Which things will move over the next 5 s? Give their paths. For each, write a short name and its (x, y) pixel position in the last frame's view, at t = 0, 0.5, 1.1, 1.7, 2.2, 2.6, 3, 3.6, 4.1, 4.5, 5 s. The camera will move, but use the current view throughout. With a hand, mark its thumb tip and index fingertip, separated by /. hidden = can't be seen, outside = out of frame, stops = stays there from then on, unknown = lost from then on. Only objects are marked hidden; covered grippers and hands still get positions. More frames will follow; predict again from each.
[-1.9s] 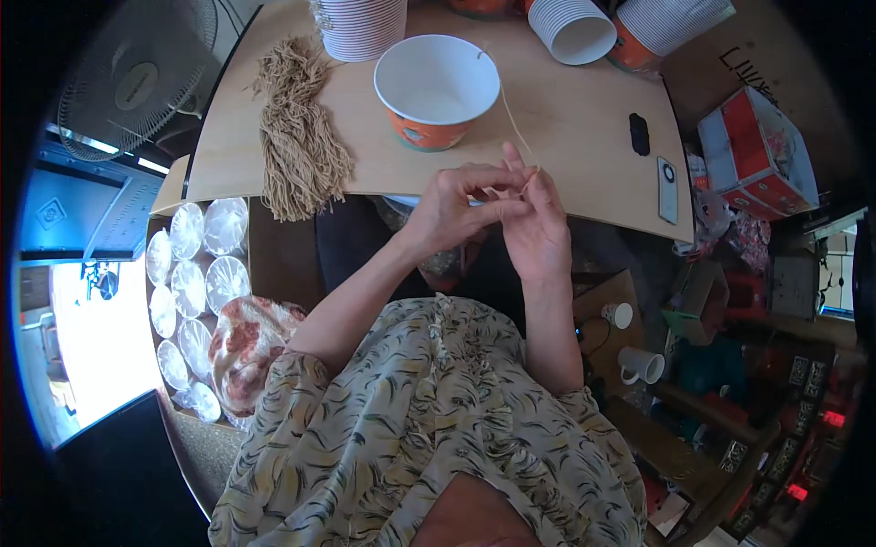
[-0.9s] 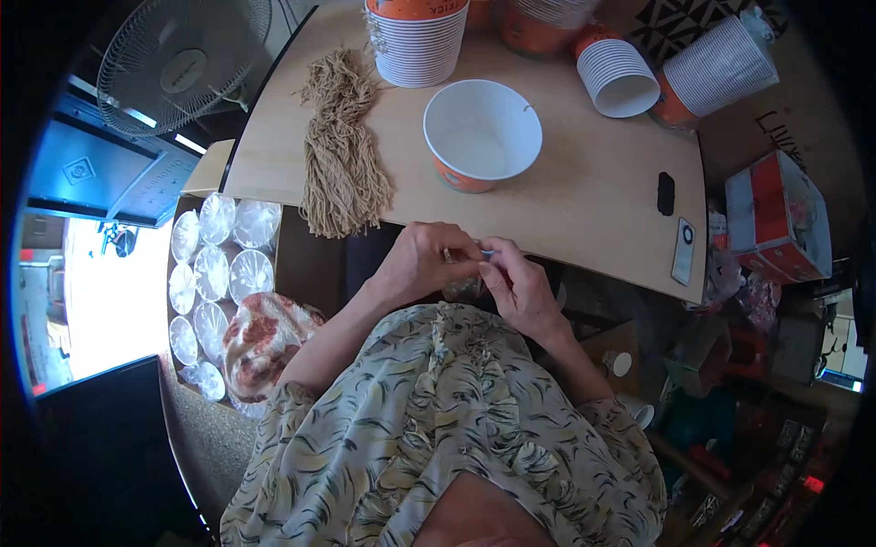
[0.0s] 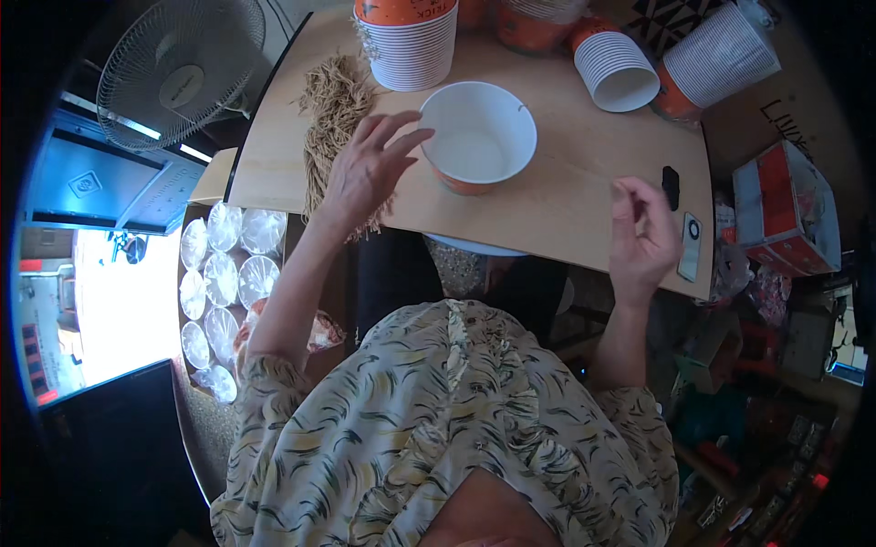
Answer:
orange paper bucket with white inside: (476, 137) (459, 161) (450, 154) (455, 157) (458, 159) (461, 155) (463, 145) (467, 166) stops
piece of tan twine: (575, 153) (480, 141) (473, 139) (480, 148) (484, 178) (488, 157) (483, 154) (472, 167) (480, 177) (481, 161) (484, 165)
left hand: (415, 161)/(423, 145) (436, 165)/(436, 153) (445, 182)/(444, 165) (458, 199)/(461, 186) (459, 213)/(462, 204) (448, 192)/(448, 188) (456, 164)/(463, 172) (464, 183)/(473, 194) (473, 191)/(483, 196) (468, 167)/(486, 180) (470, 168)/(480, 175)
right hand: (607, 193)/(612, 187) (508, 189)/(515, 187) (477, 190)/(489, 195) (478, 198)/(487, 201) (510, 220)/(507, 207) (507, 181)/(506, 171) (474, 179)/(472, 167) (510, 169)/(507, 147) (497, 189)/(497, 178) (504, 169)/(505, 160) (502, 155)/(503, 158)

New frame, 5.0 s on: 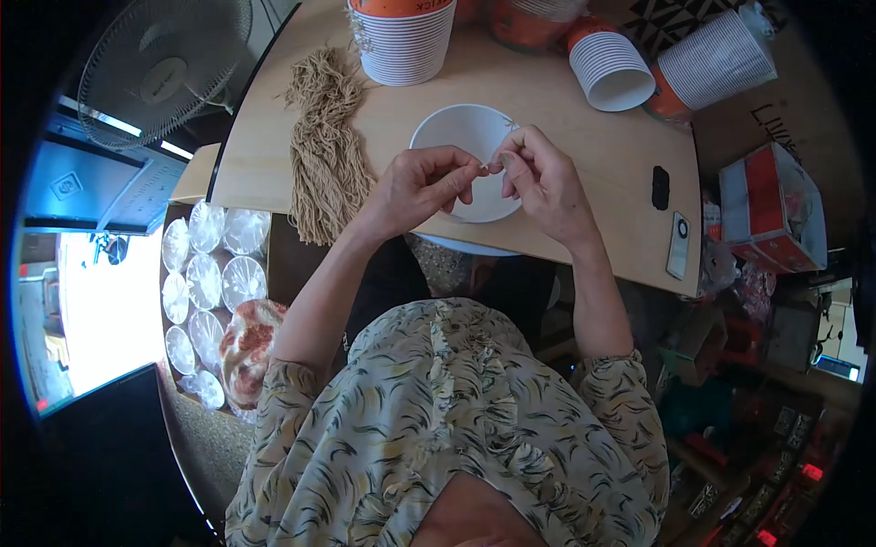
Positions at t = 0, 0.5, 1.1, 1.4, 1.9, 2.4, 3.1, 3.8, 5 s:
piece of tan twine: (487, 167) (481, 161) (470, 157) (470, 160) (477, 159) (490, 164) (480, 173) (473, 175) (475, 180)
left hand: (474, 170)/(482, 176) (469, 171)/(471, 167) (461, 170)/(461, 157) (459, 171)/(459, 160) (455, 170)/(455, 165) (460, 176)/(463, 171) (468, 185)/(468, 175) (465, 181)/(466, 177) (467, 189)/(461, 182)
right hand: (507, 157)/(507, 161) (497, 149)/(494, 153) (477, 150)/(472, 157) (474, 155)/(471, 162) (494, 154)/(492, 143) (473, 185)/(479, 175) (483, 176)/(480, 179) (485, 165)/(478, 158) (480, 185)/(478, 178)

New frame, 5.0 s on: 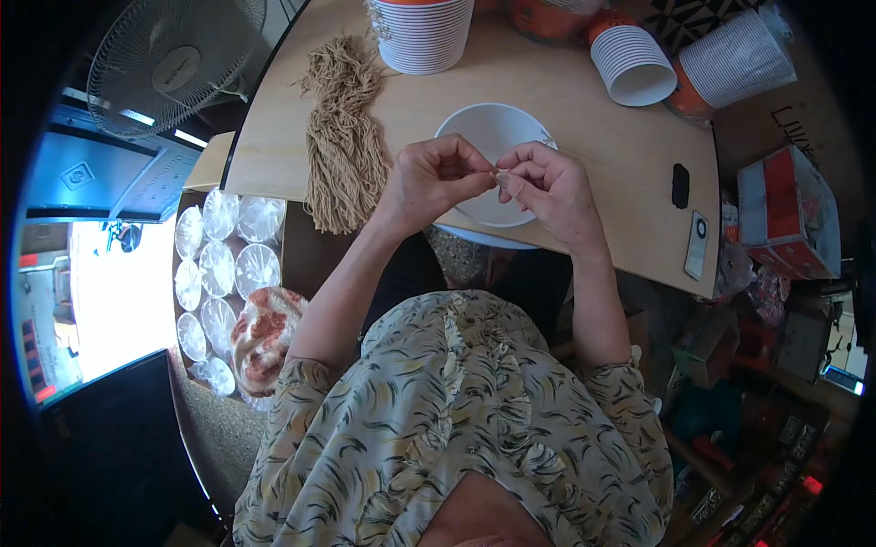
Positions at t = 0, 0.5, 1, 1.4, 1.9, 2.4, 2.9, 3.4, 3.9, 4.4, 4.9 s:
right hand: (502, 177)/(500, 169) (506, 175)/(503, 165) (504, 167)/(501, 175) (516, 161)/(503, 158) (504, 171)/(494, 169) (507, 175)/(493, 163) (503, 175)/(500, 176) (507, 173)/(496, 170) (510, 174)/(505, 176) (507, 171)/(494, 168) (507, 168)/(499, 176)

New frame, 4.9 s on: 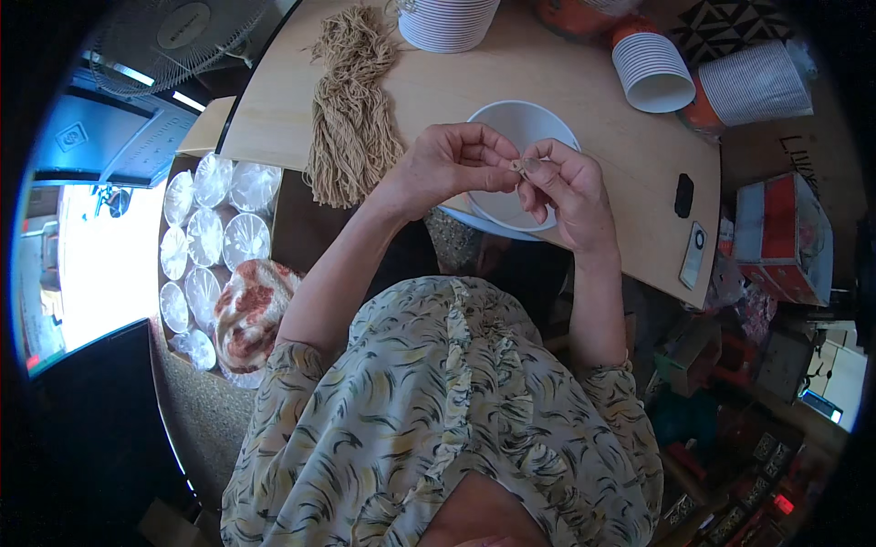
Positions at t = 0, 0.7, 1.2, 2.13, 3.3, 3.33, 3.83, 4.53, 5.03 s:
orange paper bucket with white inside: (520, 164) (520, 164) (520, 164) (520, 164) (520, 164) (520, 164) (557, 173) outside outside
piece of tan twine: (520, 168) (523, 171) (525, 166) (519, 171) (536, 193) (539, 190) (555, 198) hidden hidden
left hand: (507, 178)/(513, 156) (506, 177)/(506, 164) (506, 171)/(502, 163) (501, 174)/(513, 144) (514, 194)/(516, 185) (513, 193)/(514, 183) (488, 210)/(491, 202) outside unknown
right hand: (532, 157)/(521, 165) (539, 155)/(522, 161) (548, 154)/(534, 159) (535, 162)/(526, 169) (553, 194)/(555, 193) (557, 192)/(557, 191) (620, 195)/(614, 194) (610, 215)/(610, 213) (613, 217)/(611, 217)

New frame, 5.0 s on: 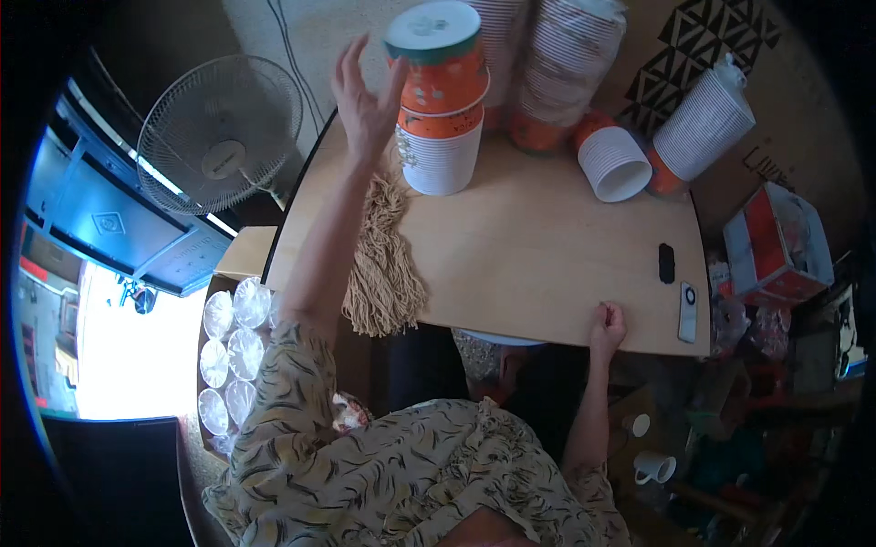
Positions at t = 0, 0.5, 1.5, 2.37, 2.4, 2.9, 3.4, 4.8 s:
orange paper bucket with white inside: (441, 63) (448, 86) (428, 104) stops
orange paper bucket with white inside: (621, 178) (621, 178) (621, 179) (629, 190) (630, 193) (564, 266) (533, 274) (531, 258)
left hand: (410, 64)/(370, 40) (474, 78)/(456, 61) (613, 167)/(615, 160) (620, 166)/(611, 163) (621, 168)/(612, 164) (520, 233)/(509, 245) (479, 248)/(489, 252) (420, 307)/(420, 310)
right hand: (603, 304)/(601, 304) (600, 307)/(600, 305) (589, 311)/(592, 310) (589, 308)/(593, 307) (590, 308)/(593, 307) (570, 322)/(602, 283) (521, 326)/(540, 286) (522, 328)/(519, 325)

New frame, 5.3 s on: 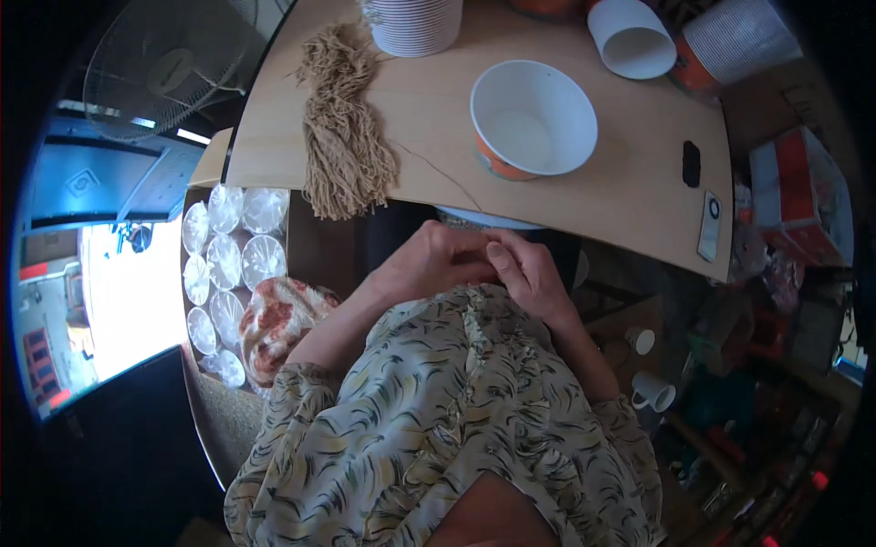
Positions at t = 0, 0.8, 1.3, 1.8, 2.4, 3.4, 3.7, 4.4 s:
orange paper bucket with white inside: (531, 122) (533, 120) (529, 154) (523, 145) (507, 136) (486, 116) (471, 109) (484, 112)
piece of tan twine: (458, 189) (578, 257) (564, 193) (549, 186) (538, 189) (556, 170) (563, 161) (591, 157)
left hand: (493, 272)/(495, 255) (497, 154)/(512, 138) (526, 183)/(526, 169) (524, 187)/(529, 171) (523, 194)/(531, 180) (513, 170)/(508, 162) (495, 158)/(490, 145) (584, 147)/(577, 163)
right hand: (495, 245)/(484, 238) (587, 261)/(588, 261) (563, 203)/(570, 201) (551, 196)/(554, 197) (540, 192)/(541, 191) (581, 171)/(579, 169) (607, 166)/(603, 165) (608, 160)/(598, 154)

